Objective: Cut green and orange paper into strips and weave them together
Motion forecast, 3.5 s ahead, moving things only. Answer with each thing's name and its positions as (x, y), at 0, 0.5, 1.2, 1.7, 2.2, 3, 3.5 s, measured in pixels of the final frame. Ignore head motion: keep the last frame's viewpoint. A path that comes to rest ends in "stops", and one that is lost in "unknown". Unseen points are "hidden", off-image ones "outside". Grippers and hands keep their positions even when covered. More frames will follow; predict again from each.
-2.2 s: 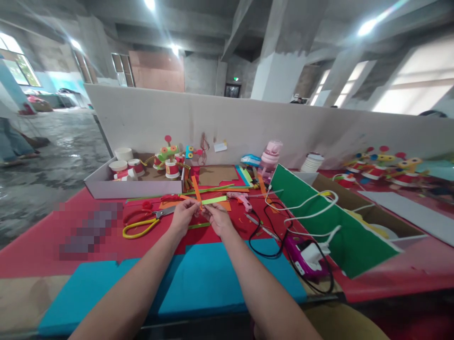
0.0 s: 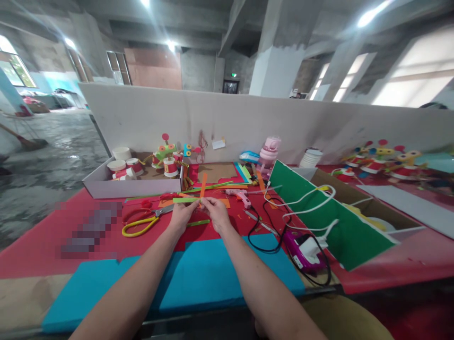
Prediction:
light green paper strip: (186, 200) (186, 198) (198, 187) (191, 190) (191, 191) (198, 187) (193, 188)
orange paper strip: (204, 186) (205, 187) (215, 198) stops

